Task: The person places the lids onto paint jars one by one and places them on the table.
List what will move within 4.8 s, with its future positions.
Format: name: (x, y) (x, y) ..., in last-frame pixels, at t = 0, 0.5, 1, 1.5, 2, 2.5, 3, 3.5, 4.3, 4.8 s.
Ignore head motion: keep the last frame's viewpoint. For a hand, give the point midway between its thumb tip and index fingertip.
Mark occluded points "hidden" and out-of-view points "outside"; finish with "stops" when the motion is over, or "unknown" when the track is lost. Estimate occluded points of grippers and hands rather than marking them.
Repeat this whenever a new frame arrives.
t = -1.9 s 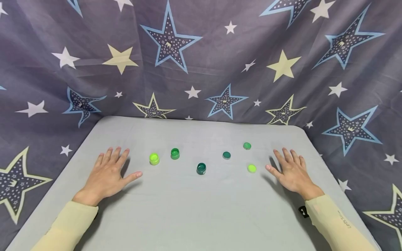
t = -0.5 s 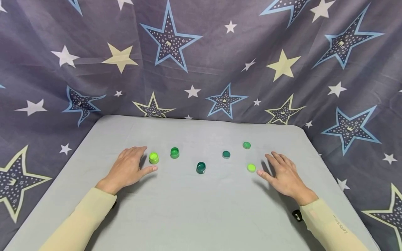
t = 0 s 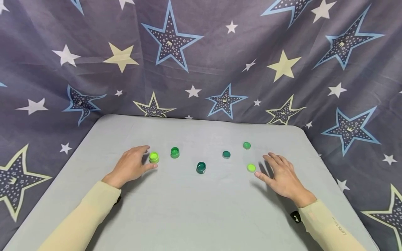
lime green paint jar: (154, 158) (154, 158) (154, 157) (154, 157) (155, 160) (161, 166) (166, 170) (171, 174) (178, 178) (181, 180)
left hand: (149, 156) (151, 159) (152, 159) (152, 160) (154, 162) (160, 169) (165, 174) (169, 178) (175, 181) (178, 183)
right hand: (254, 164) (253, 165) (251, 166) (248, 166) (246, 166) (245, 166) (244, 166) (244, 168) (242, 170) (239, 172)

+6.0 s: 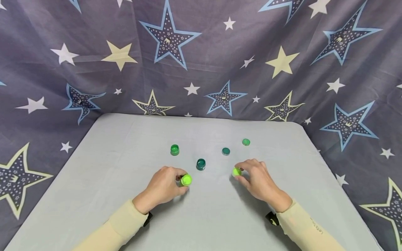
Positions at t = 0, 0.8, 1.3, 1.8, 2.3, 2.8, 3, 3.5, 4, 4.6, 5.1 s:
lime green paint jar: (186, 181) (189, 183) (191, 183) (194, 184) (196, 185) (197, 186) (198, 186) (199, 187) stops
lime green jar lid: (237, 172) (230, 174) (225, 176) (221, 177) (217, 179) (213, 180) (213, 180) (209, 182) (206, 184) stops
left hand: (183, 185) (187, 186) (189, 186) (191, 187) (193, 187) (195, 189) (195, 189) (195, 191) stops
right hand: (229, 173) (222, 176) (218, 176) (214, 178) (210, 180) (207, 182) (206, 183) (203, 184) (200, 187) (198, 189) (198, 189)

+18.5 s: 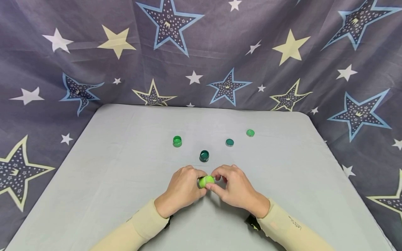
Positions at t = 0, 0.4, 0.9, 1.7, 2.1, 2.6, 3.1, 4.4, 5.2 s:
lime green paint jar: (203, 182) (202, 183) (203, 182) (203, 182) (203, 182) (203, 182) (202, 181) (175, 164) (158, 156)
lime green jar lid: (209, 180) (209, 180) (209, 180) (210, 180) (209, 180) (209, 180) (209, 179) (176, 161) (159, 153)
left hand: (203, 184) (203, 184) (203, 185) (203, 184) (202, 185) (203, 184) (202, 183) (172, 164) (155, 157)
right hand: (203, 182) (204, 182) (203, 183) (203, 184) (203, 184) (203, 183) (204, 181) (207, 175) (209, 174)

